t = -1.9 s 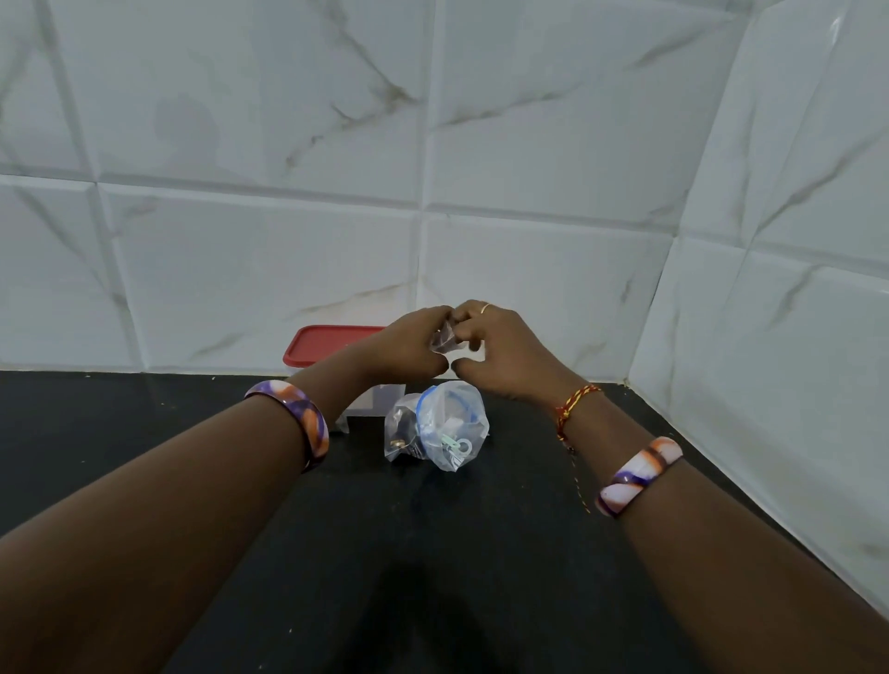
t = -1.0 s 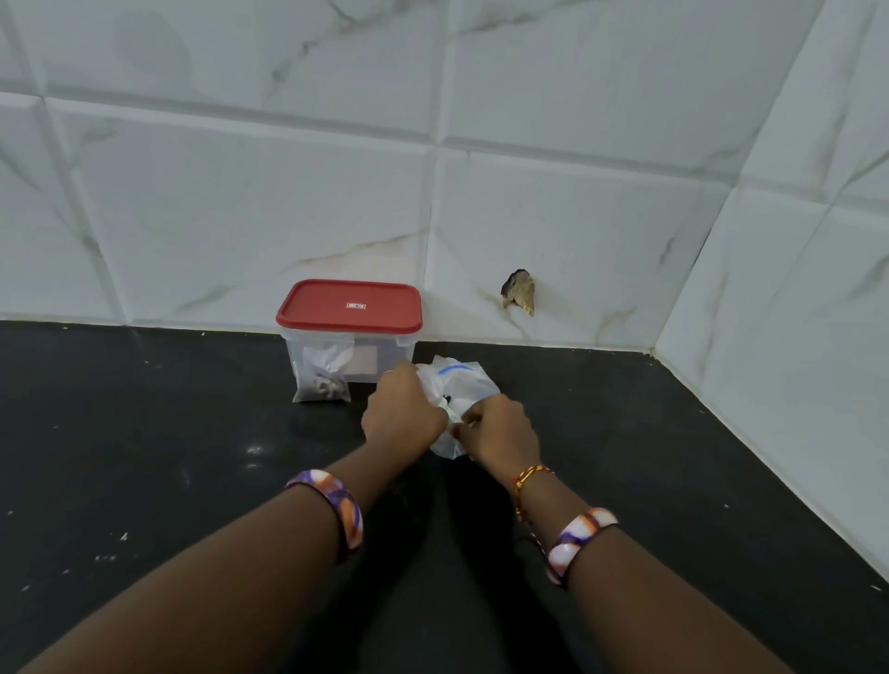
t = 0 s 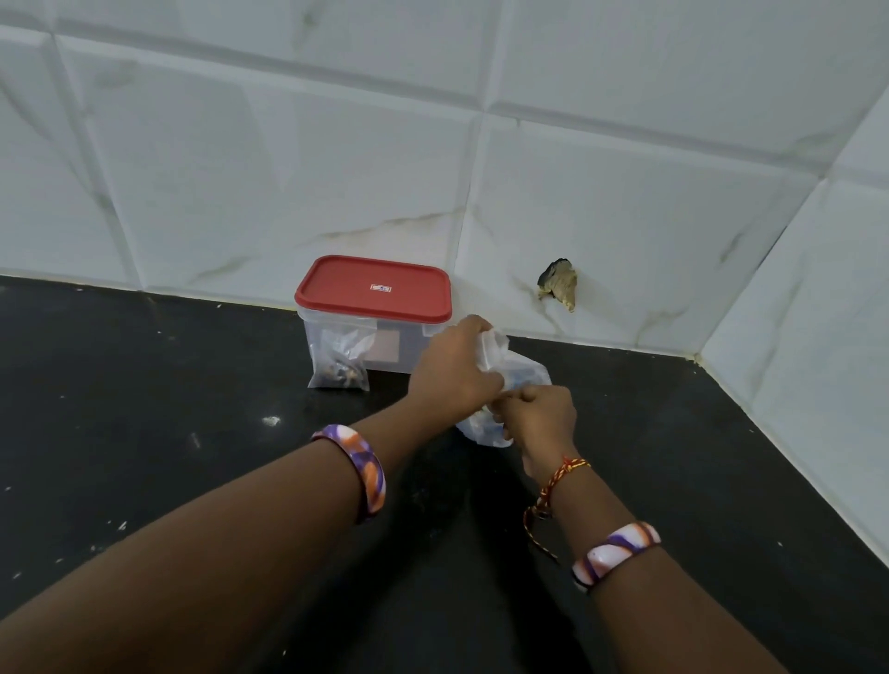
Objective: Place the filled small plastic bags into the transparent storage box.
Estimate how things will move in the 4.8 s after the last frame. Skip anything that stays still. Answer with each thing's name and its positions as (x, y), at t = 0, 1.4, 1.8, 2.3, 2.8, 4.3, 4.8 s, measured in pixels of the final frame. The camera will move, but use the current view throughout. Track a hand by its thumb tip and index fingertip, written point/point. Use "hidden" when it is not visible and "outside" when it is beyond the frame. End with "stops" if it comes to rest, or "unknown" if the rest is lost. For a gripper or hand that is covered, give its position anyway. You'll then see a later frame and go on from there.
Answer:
large clear bag of black granules with blue zip: (503, 386) (490, 427) (490, 427) (490, 427) (486, 378) (471, 476) (471, 476)
mint green measuring spoon: hidden (505, 436) (465, 414) (519, 425) hidden (512, 445) (439, 436)
small clear zip bag: (490, 350) (440, 401) (431, 404) (439, 403) (454, 337) (430, 396) (428, 397)
left hand: (499, 371)/(489, 330) (457, 445)/(435, 372) (470, 415)/(440, 361) (442, 396)/(415, 366) (479, 353)/(463, 325) (462, 429)/(428, 361) (467, 417)/(425, 356)
right hand: (499, 408)/(492, 411) (532, 430)/(536, 435) (500, 388)/(493, 382) (547, 414)/(540, 417) (489, 391)/(496, 392) (535, 426)/(539, 435) (482, 412)/(482, 412)

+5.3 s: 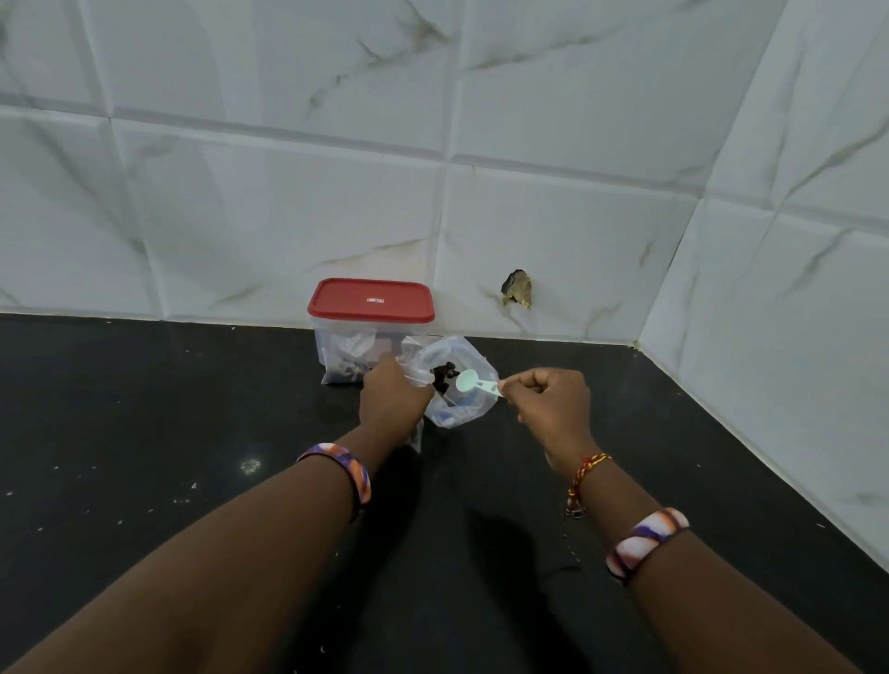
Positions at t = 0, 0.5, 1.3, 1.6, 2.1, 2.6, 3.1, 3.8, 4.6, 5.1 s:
large clear bag of black granules with blue zip: (458, 382) (446, 346) (504, 386) stops
mint green measuring spoon: (479, 384) (491, 387) (508, 392) (533, 403) (499, 368) (519, 354) (512, 381) (504, 411) stops
small clear zip bag: (415, 375) (404, 331) (469, 342) (475, 377) (480, 381) (475, 377) (476, 431) (482, 459) stops
left hand: (425, 382)/(401, 365) (428, 341)/(410, 326) (496, 354)/(468, 323) (492, 400)/(470, 356) (505, 404)/(480, 360) (494, 390)/(471, 351) (479, 411)/(472, 401) (483, 429)/(484, 425) (481, 435)/(482, 429) (476, 432)/(483, 429)
right hand: (503, 380)/(500, 383) (453, 365)/(456, 365) (526, 396)/(524, 403) (552, 406)/(551, 412) (524, 364)/(520, 365) (549, 371)/(547, 369) (510, 413)/(511, 414) (495, 423)/(492, 424) (496, 433)/(494, 429) (501, 431)/(499, 425)

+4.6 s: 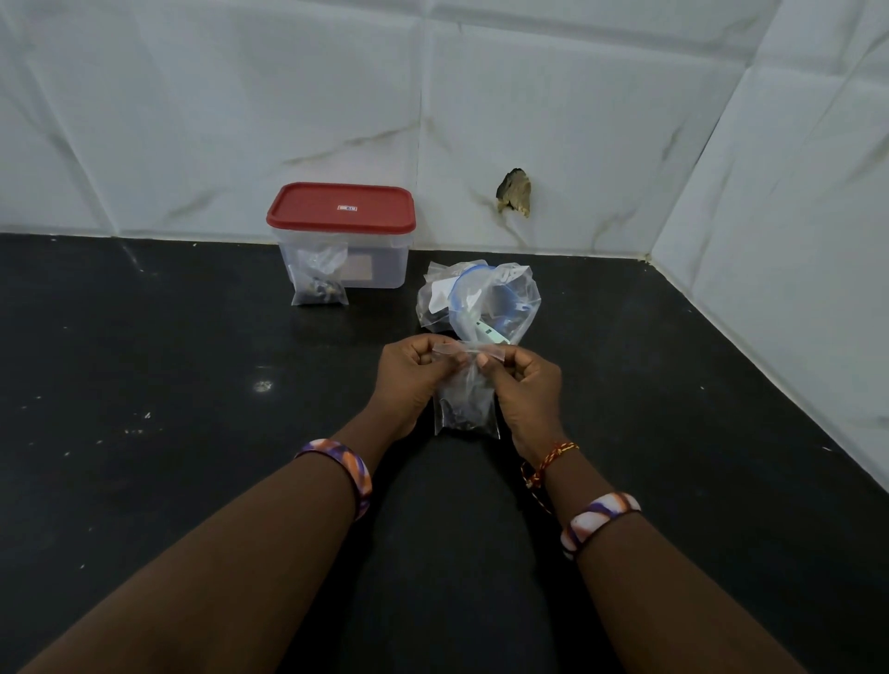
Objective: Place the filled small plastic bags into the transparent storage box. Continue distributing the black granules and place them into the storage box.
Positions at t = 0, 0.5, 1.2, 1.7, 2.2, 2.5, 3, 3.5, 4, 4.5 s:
small clear zip bag: (467, 391) (468, 390) (466, 392) (466, 392) (470, 388) (470, 389) (470, 399) (472, 396) (369, 323) (346, 266)
left hand: (463, 359)/(464, 353) (459, 356)/(467, 352) (457, 363)/(464, 352) (460, 359)/(464, 355) (455, 354)/(459, 349) (456, 353)/(456, 351) (468, 362)/(473, 358) (464, 360)/(471, 361) (351, 283)/(357, 277) (323, 273)/(336, 253)
right hand: (480, 357)/(477, 353) (485, 355)/(482, 348) (481, 363)/(481, 353) (481, 360)/(480, 352) (490, 355)/(488, 352) (491, 354)/(488, 356) (475, 362)/(471, 355) (486, 357)/(478, 360) (376, 344)/(374, 316) (359, 278)/(355, 273)

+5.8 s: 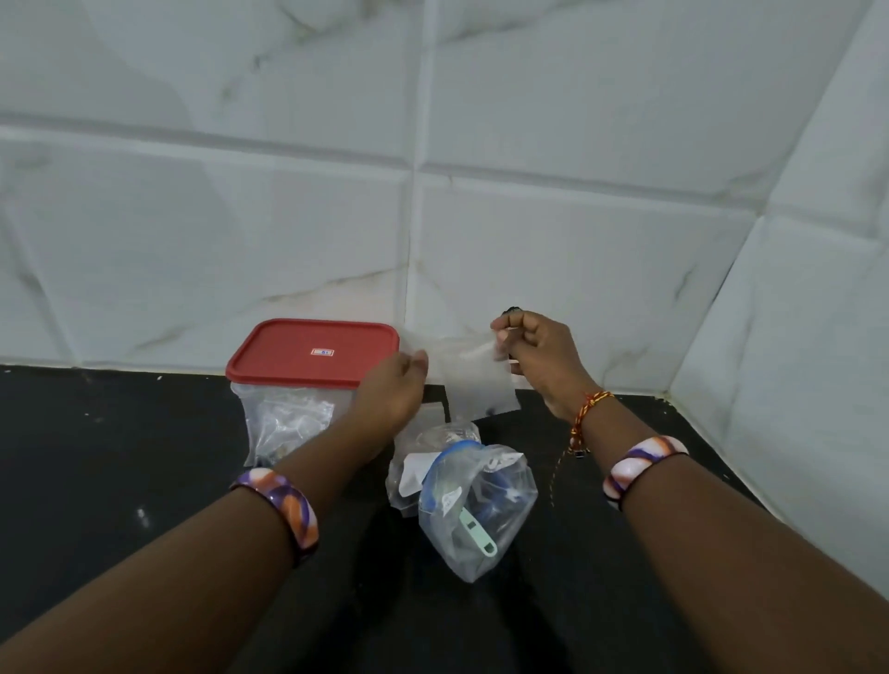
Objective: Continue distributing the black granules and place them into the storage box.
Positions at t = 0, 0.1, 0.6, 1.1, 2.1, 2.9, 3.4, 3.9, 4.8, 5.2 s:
large clear bag of black granules with blue zip: (468, 497) (468, 497) (468, 497) (468, 497) (468, 497) (476, 501) (571, 507) (587, 499) (627, 566) (627, 566)
mint green measuring spoon: (476, 531) (476, 531) (476, 531) (476, 531) (476, 531) (474, 508) (519, 501) (565, 495) (636, 543) (578, 532)
small clear zip bag: (472, 375) (483, 378) (513, 406) (461, 418) (514, 463) (423, 479) (550, 432) (522, 426) (524, 493) (533, 500)
left hand: (424, 343)/(430, 377) (425, 315)/(436, 345) (462, 376)/(461, 393) (400, 361)/(402, 390) (517, 515)/(525, 457) (456, 491)/(422, 474) (594, 481)/(568, 421) (555, 448)/(520, 405) (555, 536)/(518, 449) (596, 542)/(549, 456)
right hand: (501, 332)/(488, 328) (498, 322)/(483, 320) (487, 317)/(494, 320) (512, 380)/(540, 431) (522, 484)/(541, 553) (500, 514)/(501, 512) (569, 499)/(561, 514) (589, 495)/(580, 516) (667, 555)/(655, 575) (621, 541)/(616, 545)

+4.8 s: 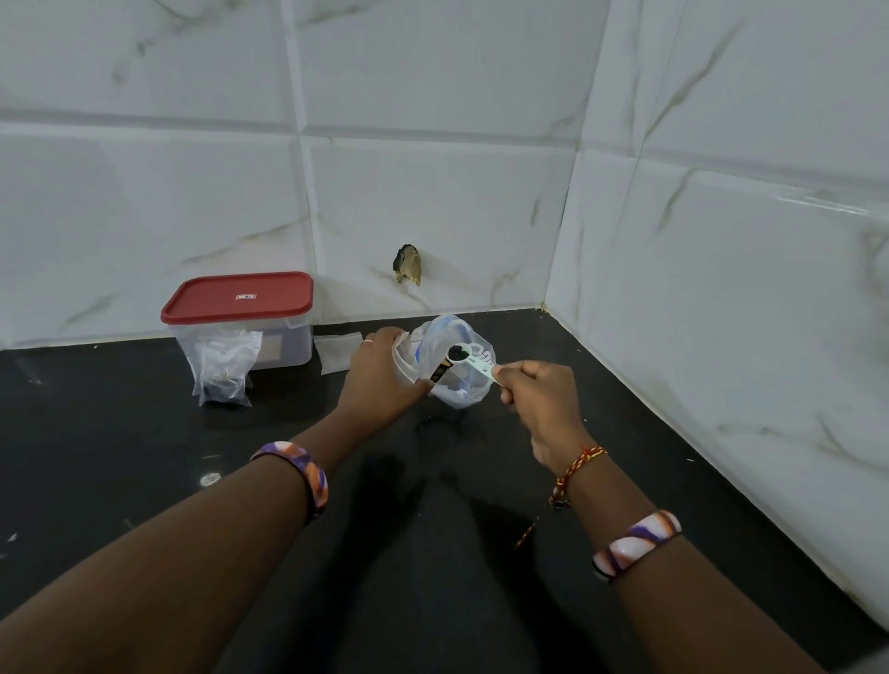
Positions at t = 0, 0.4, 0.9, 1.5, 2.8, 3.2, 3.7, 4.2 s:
large clear bag of black granules with blue zip: (456, 363) (456, 363) (456, 363) (459, 344) (515, 355) (518, 361) stops
mint green measuring spoon: (472, 361) (424, 349) (475, 341) hidden (516, 369) (524, 367) (508, 333) (537, 324)
small clear zip bag: (410, 359) (412, 355) (403, 352) (416, 355) (456, 348) (456, 351) (475, 342) (475, 352)
left hand: (433, 381)/(404, 331) (452, 370)/(422, 328) (438, 355)/(394, 325) (431, 359)/(420, 361) (496, 352)/(455, 346) (483, 377)/(459, 345) (507, 366)/(476, 335) (511, 361)/(465, 336)
right hand: (496, 368)/(486, 378) (451, 348)/(452, 356) (506, 345)/(495, 351) (447, 388)/(461, 376) (538, 375)/(529, 382) (549, 370)/(541, 377) (540, 327)/(524, 334) (571, 327)/(559, 340)

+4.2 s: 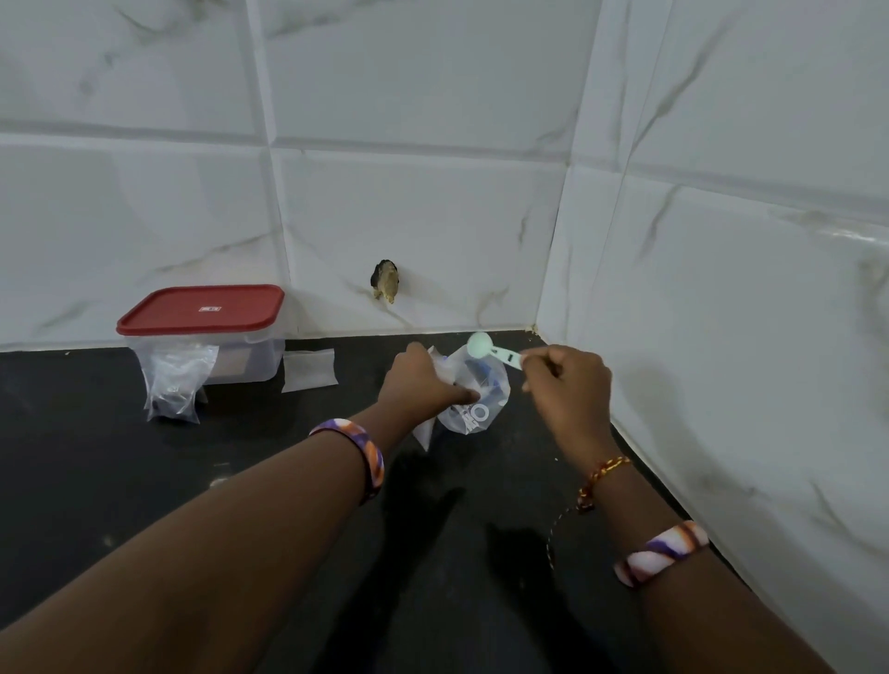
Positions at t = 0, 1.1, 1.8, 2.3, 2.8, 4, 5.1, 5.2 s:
large clear bag of black granules with blue zip: (474, 392) (491, 346) (475, 383) stops
mint green measuring spoon: (495, 352) (482, 375) (500, 381) (455, 356) (462, 330) (487, 400) stops
small clear zip bag: (436, 378) (453, 330) (433, 370) (445, 366) (438, 352) (437, 448) (451, 467) (451, 467)
left hand: (472, 389)/(428, 359) (475, 344)/(450, 322) (456, 400)/(429, 358) (480, 388)/(449, 362) (475, 368)/(453, 338) (449, 428)/(454, 424) (444, 439)/(446, 435) (443, 437)/(446, 434)
right hand: (533, 357)/(521, 370) (504, 376)/(495, 390) (529, 379)/(518, 388) (483, 354)/(477, 364) (495, 328)/(485, 329) (463, 424)/(462, 428) stops

